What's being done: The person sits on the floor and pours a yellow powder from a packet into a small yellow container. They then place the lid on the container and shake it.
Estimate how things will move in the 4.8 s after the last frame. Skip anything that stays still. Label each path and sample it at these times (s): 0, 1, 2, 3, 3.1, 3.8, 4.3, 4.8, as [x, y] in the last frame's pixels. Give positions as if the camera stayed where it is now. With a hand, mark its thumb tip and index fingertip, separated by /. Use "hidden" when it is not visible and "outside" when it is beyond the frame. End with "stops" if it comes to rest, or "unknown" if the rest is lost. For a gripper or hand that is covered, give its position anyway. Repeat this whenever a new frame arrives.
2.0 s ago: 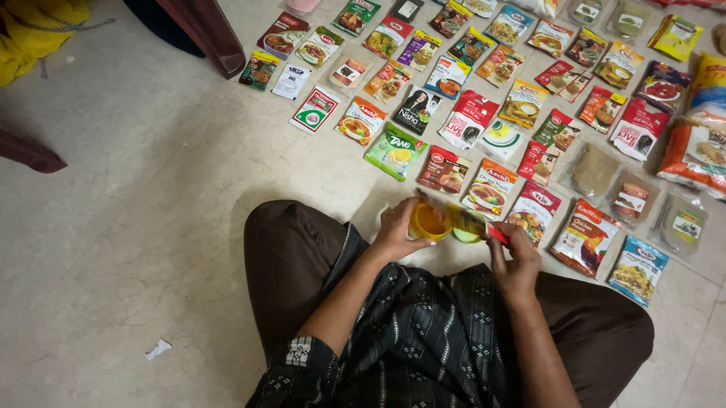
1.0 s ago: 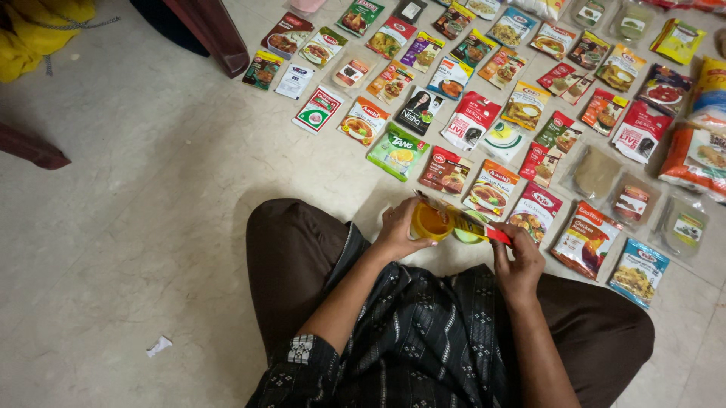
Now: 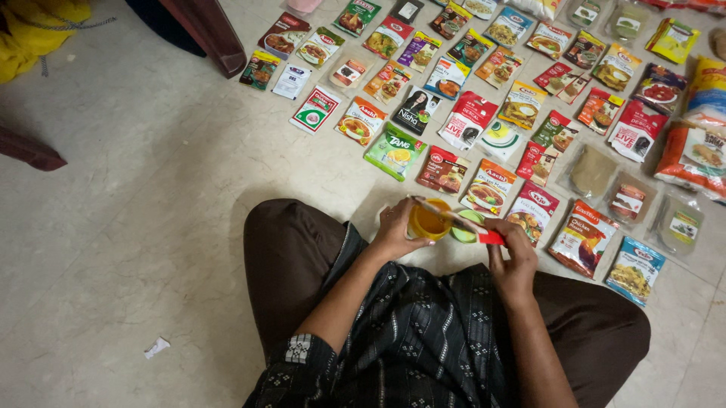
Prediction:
yellow and red turmeric powder packet: [458, 221] [463, 217] [459, 215] [462, 222] [463, 223] [456, 210] [454, 199] [461, 185]
left hand: [432, 244]/[419, 198] [432, 243]/[420, 197] [423, 213]/[421, 208] [424, 218]/[419, 215] [423, 219]/[417, 217] [423, 214]/[420, 210] [427, 214]/[424, 212] [429, 215]/[428, 214]
right hand: [492, 239]/[493, 225] [492, 233]/[495, 224] [495, 230]/[496, 220] [489, 220]/[487, 214] [493, 220]/[491, 214] [508, 218]/[509, 209] [491, 206]/[500, 188] [466, 216]/[473, 196]

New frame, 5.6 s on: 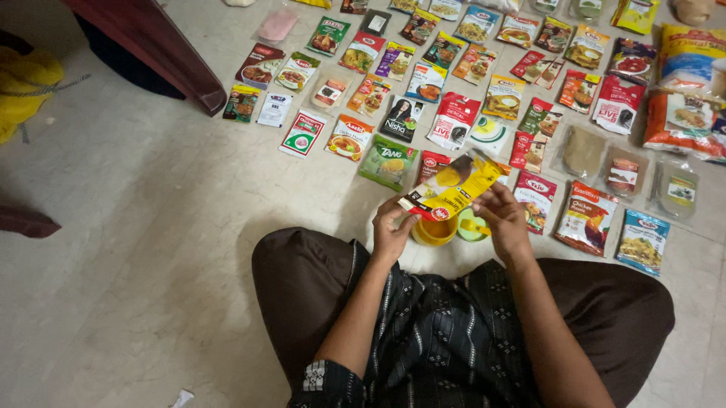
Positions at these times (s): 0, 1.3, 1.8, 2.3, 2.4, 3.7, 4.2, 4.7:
yellow and red turmeric powder packet: [450, 188] [453, 208] [446, 183] [454, 196] stops
left hand: [418, 216]/[412, 208] [416, 218]/[414, 217] [416, 214]/[413, 211] [421, 219]/[417, 214] [421, 219]/[418, 213] [408, 211]/[409, 207] stops
right hand: [475, 209]/[485, 185] [511, 202]/[508, 194] [511, 202]/[536, 165] [499, 186]/[503, 168] [502, 183]/[501, 177] [497, 200]/[520, 149] [497, 227]/[491, 178] [470, 234]/[495, 193]

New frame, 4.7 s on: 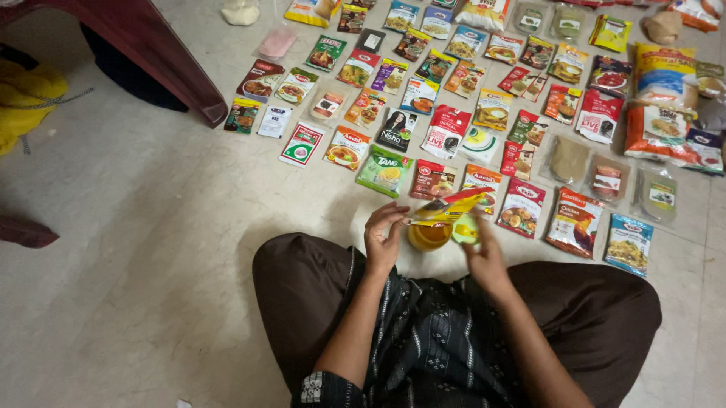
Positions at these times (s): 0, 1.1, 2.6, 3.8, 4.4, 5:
yellow and red turmeric powder packet: [449, 207] [461, 224] [460, 222] [463, 226] [456, 227] [493, 216]
left hand: [405, 219]/[405, 216] [419, 225]/[412, 207] [419, 223]/[416, 221] [423, 225]/[417, 223] [418, 226]/[414, 220] [426, 228]/[420, 226]
right hand: [466, 242]/[490, 202] [502, 231]/[504, 227] [506, 239]/[509, 232] [510, 236]/[507, 232] [500, 242]/[501, 236] [512, 251]/[515, 248]

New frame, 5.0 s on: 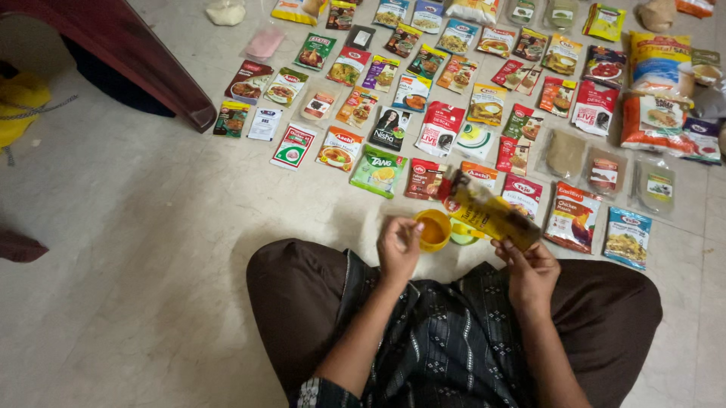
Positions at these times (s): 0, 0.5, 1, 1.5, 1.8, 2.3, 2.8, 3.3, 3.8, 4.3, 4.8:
yellow and red turmeric powder packet: [489, 212] [484, 234] [502, 236] [462, 226] [462, 226] [459, 204] [444, 198] [444, 194] [449, 201] stops
left hand: [421, 226]/[414, 224] [467, 256]/[465, 259] [420, 228]/[421, 228] [402, 235]/[394, 225] [434, 232]/[434, 211] [432, 216]/[428, 201] [413, 210]/[413, 207] [421, 212]/[421, 200] [417, 207]/[418, 204] [423, 219]/[433, 196] [431, 215]/[437, 186]
right hand: [509, 246]/[512, 243] [474, 262]/[478, 249] [485, 270]/[486, 260] [504, 248]/[505, 242] [501, 226]/[495, 217] [499, 212]/[501, 197] [483, 211]/[483, 205] [533, 192]/[533, 188] [498, 205]/[497, 200] [473, 217]/[484, 187] [444, 218]/[447, 207]

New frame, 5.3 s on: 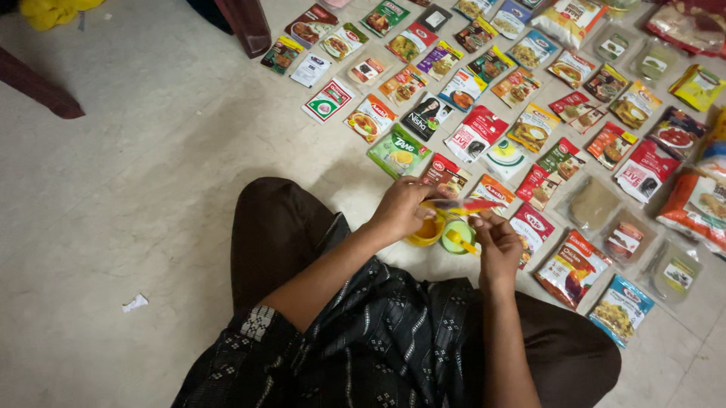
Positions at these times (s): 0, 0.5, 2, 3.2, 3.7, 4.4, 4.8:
yellow and red turmeric powder packet: [463, 207] [468, 212] [425, 192] [472, 226] [497, 215] [494, 244] [489, 249]
left hand: [431, 215]/[443, 195] [438, 217]/[456, 203] [408, 203]/[429, 198] [434, 219]/[446, 205] [406, 215]/[389, 175] [394, 217]/[394, 214] [345, 201]/[321, 175]
right hand: [479, 222]/[482, 214] [492, 222]/[494, 217] [495, 223]/[494, 219] [507, 240]/[508, 230] [536, 243]/[538, 235] [534, 251]/[536, 243] [531, 258]/[532, 249]

